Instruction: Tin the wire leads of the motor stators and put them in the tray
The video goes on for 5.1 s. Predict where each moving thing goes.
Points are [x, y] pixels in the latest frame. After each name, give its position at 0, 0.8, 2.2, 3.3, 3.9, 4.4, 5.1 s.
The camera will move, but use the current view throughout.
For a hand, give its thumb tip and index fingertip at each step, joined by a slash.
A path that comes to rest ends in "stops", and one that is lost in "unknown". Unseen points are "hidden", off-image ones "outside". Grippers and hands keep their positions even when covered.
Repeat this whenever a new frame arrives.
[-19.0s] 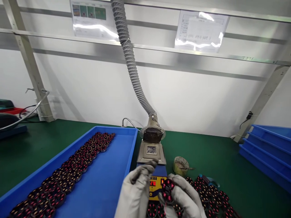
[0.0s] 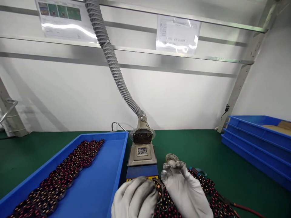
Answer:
black stator with copper windings: [157, 190] [151, 183] [149, 185] [152, 189] [153, 187] [152, 189] [149, 186]
left hand: [147, 195]/[154, 193] [144, 189]/[146, 176] [134, 178]/[135, 177] [139, 184]/[140, 181] [132, 181]/[132, 178] [130, 181]/[131, 179] [143, 181]/[142, 167]
right hand: [181, 166]/[178, 167] [153, 179]/[148, 176] [155, 179]/[148, 176] [152, 175]/[150, 177] [156, 178]/[151, 177] [154, 184]/[148, 176] [151, 190]/[154, 181]

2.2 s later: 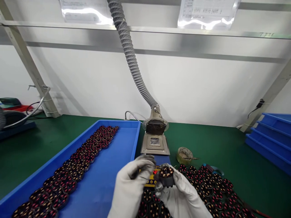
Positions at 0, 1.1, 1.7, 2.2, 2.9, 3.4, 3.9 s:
black stator with copper windings: [166, 176] [168, 179] [168, 178] [168, 179] [167, 178] [169, 181] [166, 183]
left hand: [150, 166]/[153, 166] [156, 173]/[158, 171] [149, 169]/[150, 167] [148, 169]/[149, 168] [162, 172]/[159, 157] [163, 168]/[159, 160] [164, 171]/[160, 161]
right hand: [173, 171]/[164, 167] [167, 166]/[164, 167] [171, 170]/[167, 167] [170, 176]/[163, 166] [168, 181]/[173, 173] [171, 184]/[176, 182] [167, 190]/[173, 184]

